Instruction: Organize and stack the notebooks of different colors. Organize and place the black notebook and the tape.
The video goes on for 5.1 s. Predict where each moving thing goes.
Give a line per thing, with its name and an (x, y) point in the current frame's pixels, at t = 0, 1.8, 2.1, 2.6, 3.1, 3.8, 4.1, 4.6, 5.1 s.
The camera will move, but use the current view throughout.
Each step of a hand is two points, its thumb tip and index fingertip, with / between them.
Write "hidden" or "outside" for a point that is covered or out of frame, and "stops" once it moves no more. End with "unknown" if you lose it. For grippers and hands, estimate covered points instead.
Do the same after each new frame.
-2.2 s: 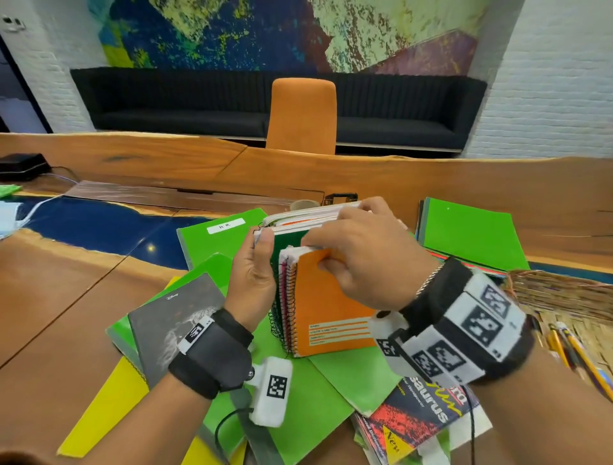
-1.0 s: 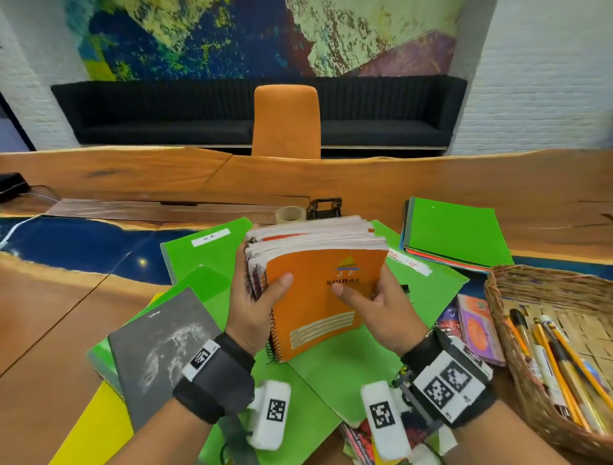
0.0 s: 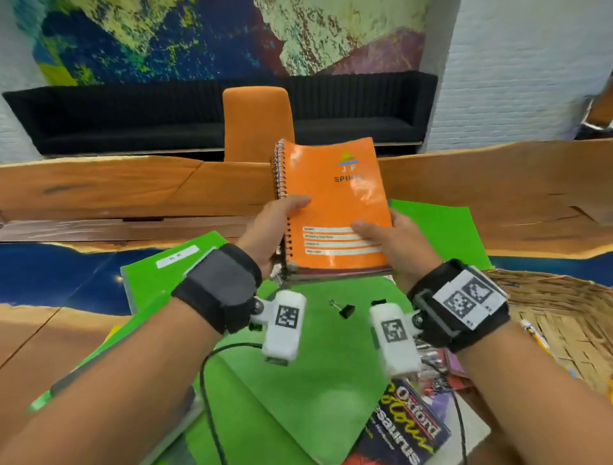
stack of spiral notebooks with orange cover: (332, 209) (357, 220) stops
black Disney notebook: (91, 372) (91, 372) (91, 372) (91, 372) (91, 372) (135, 394) (127, 398) (134, 340) (289, 311)
left hand: (311, 198)/(310, 207) (306, 239)/(308, 239) (332, 299)/(329, 288) (289, 308)/(271, 296) (258, 287)/(239, 275) (133, 352)/(92, 361) (98, 355)/(91, 366) (95, 313)/(114, 321) (266, 274)/(262, 274)
right hand: (350, 224)/(357, 213) (357, 269)/(358, 264) (350, 304)/(349, 291) (334, 317)/(336, 294) (272, 307)/(279, 285) (144, 368)/(170, 371) (145, 378)/(168, 376) (119, 331)/(168, 299) (279, 285)/(301, 265)

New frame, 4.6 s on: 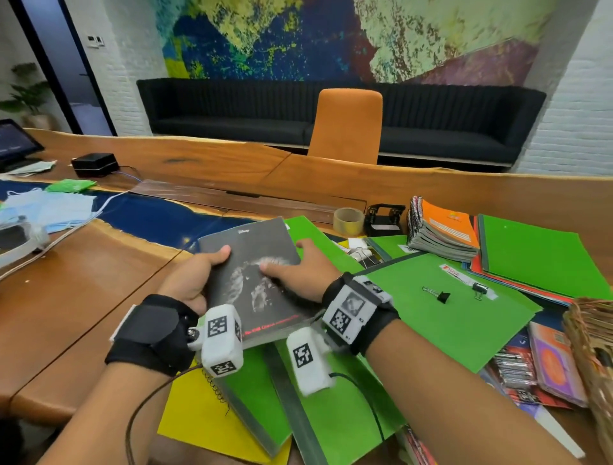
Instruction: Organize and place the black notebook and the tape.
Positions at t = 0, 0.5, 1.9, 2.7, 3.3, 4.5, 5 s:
black Disney notebook: (257, 280) (374, 293) (400, 339) (400, 339) (400, 339) (378, 248) (380, 219)
roll of tape: (349, 221) (349, 221) (320, 216) (287, 227) hidden (286, 229) (286, 229)
black hole punch: (385, 220) (385, 220) (367, 214) (306, 231) (326, 227) (319, 221) (319, 221)
left hand: (234, 251)/(243, 262) (364, 253)/(358, 254) (328, 221)/(316, 223) (297, 233)/(280, 230) (333, 211)/(323, 214) (360, 221)/(364, 231) (367, 209)/(366, 208)
right hand: (256, 267)/(284, 254) (378, 263)/(397, 252) (369, 189)/(370, 191) (311, 208)/(310, 207) (388, 209)/(396, 211) (404, 256)/(416, 240) (383, 217)/(388, 218)

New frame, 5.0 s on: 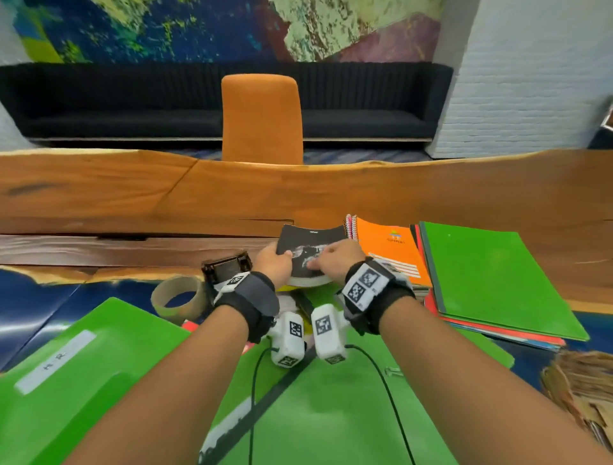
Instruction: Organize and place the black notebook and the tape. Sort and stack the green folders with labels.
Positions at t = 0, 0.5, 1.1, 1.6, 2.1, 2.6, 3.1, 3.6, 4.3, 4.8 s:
black Disney notebook: (309, 253) (310, 265) stops
green folder labeled ADMIN: (235, 403) (235, 403) (235, 403) (235, 403) (235, 403) (235, 403) (235, 403) (235, 403) (235, 403) outside
green folder labeled TASK LIST: (350, 412) (350, 412) (350, 412) (350, 412) (350, 412) (350, 412) (350, 412) (371, 445) outside outside
left hand: (288, 252)/(289, 247) (292, 277)/(284, 265) (285, 318)/(284, 284) (290, 287)/(281, 281) (267, 348)/(257, 349) (179, 446)/(152, 417) (267, 439)/(227, 431) (248, 389)/(241, 396) (157, 445)/(130, 437) outside
right hand: (310, 263)/(318, 260) (319, 291)/(322, 286) (322, 293)/(325, 289) (318, 293)/(325, 294) (295, 378)/(310, 362) outside/(281, 428) outside/(282, 428) (291, 454)/(314, 412) outside/(308, 434) outside/(264, 430)

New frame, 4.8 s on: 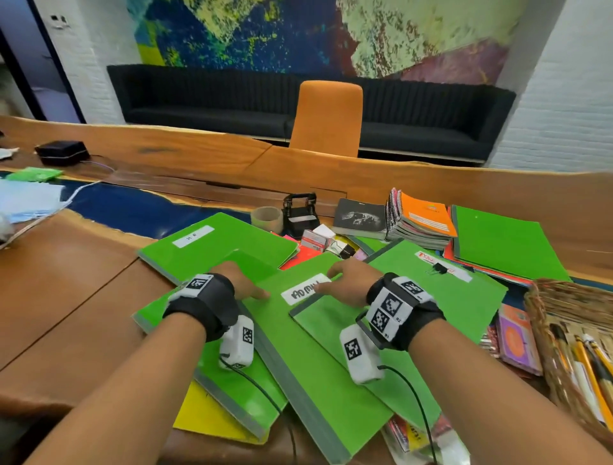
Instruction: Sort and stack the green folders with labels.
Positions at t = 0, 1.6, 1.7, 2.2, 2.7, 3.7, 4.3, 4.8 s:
green folder labeled ADMIN: (311, 360) (218, 311) (217, 298) (197, 245) (191, 236) (417, 209) (410, 211) (435, 228)
green folder labeled H.R.: (216, 247) (232, 209) (222, 211) (171, 218) (115, 225) hidden hidden hidden
glossy green folder: (220, 350) (251, 408) (241, 393) (229, 311) (223, 308) hidden hidden hidden
left hand: (272, 294)/(236, 286) (150, 234)/(144, 235) (138, 221)/(135, 240) (151, 259)/(157, 260) (134, 248)/(144, 258) (332, 185)/(338, 177) (326, 212)/(328, 211) (348, 204)/(351, 207)
right hand: (311, 282)/(328, 274) (268, 251)/(287, 253) (272, 245)/(288, 248) (235, 231)/(249, 229) (237, 230)/(249, 227) (456, 242)/(464, 227) (445, 255)/(459, 240) (492, 247)/(497, 251)

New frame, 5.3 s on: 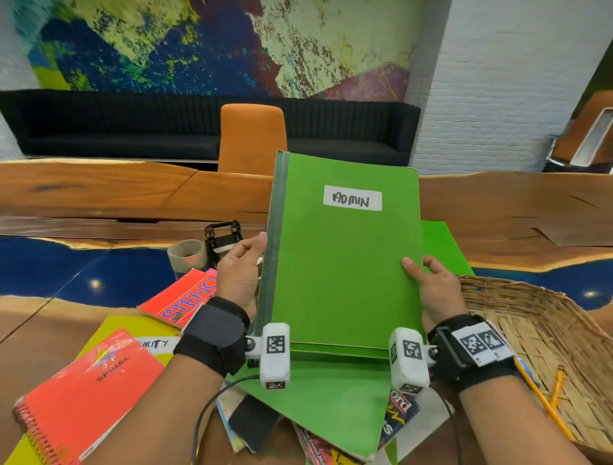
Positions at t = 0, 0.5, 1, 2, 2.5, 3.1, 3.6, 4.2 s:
green folder labeled ADMIN: (342, 251) (343, 248) (349, 249) (359, 276) (366, 282) (351, 250) (324, 256) (311, 254)
green folder labeled TASK LIST: (335, 398) (335, 398) (335, 398) (335, 398) (353, 382) (282, 276) (302, 139) (298, 141)
left hand: (266, 235)/(269, 241) (272, 260)/(270, 252) (249, 246)/(249, 247) (265, 307)/(264, 307) (273, 289)/(276, 288) (222, 219)/(233, 225) (244, 237)/(260, 242) (264, 258)/(261, 251)
right hand: (400, 260)/(408, 254) (397, 267)/(411, 253) (409, 269)/(414, 264) (401, 273)/(415, 269) (444, 279)/(439, 268) (402, 263)/(402, 263) (374, 252)/(396, 238) (369, 268)/(370, 250)

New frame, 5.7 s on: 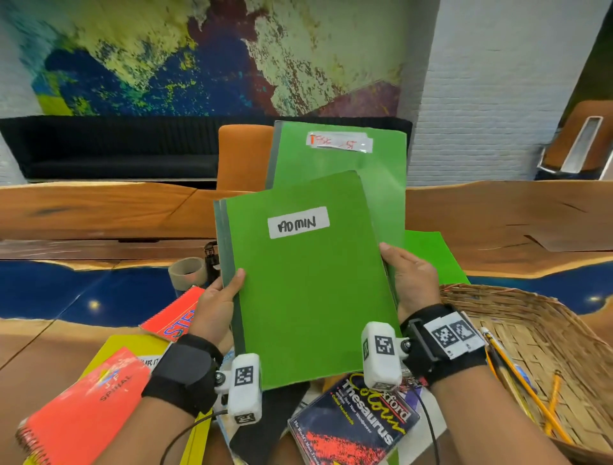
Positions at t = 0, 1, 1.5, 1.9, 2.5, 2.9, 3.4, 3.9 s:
green folder labeled ADMIN: (306, 280) (211, 216) (215, 245) (155, 243) (147, 241) (142, 241) (121, 240) (81, 239)
green folder labeled TASK LIST: (350, 173) (297, 232) (296, 266) (238, 255) (237, 251) (233, 246) (216, 238) (182, 230)
green folder with gray spine: hidden hidden hidden (363, 298) (356, 290) (345, 281) (340, 264) (362, 246)
left hand: (244, 273)/(250, 269) (222, 241)/(233, 245) (231, 266)/(238, 269) (179, 257)/(184, 261) (176, 256)/(181, 261) (172, 251)/(177, 259) (154, 246)/(161, 259) (120, 248)/(129, 257)
right hand: (378, 248)/(377, 246) (357, 238)/(357, 224) (344, 256)/(343, 252) (383, 331)/(355, 305) (357, 302)/(353, 304) (351, 289)/(346, 291) (363, 251)/(359, 254) (372, 200)/(376, 223)

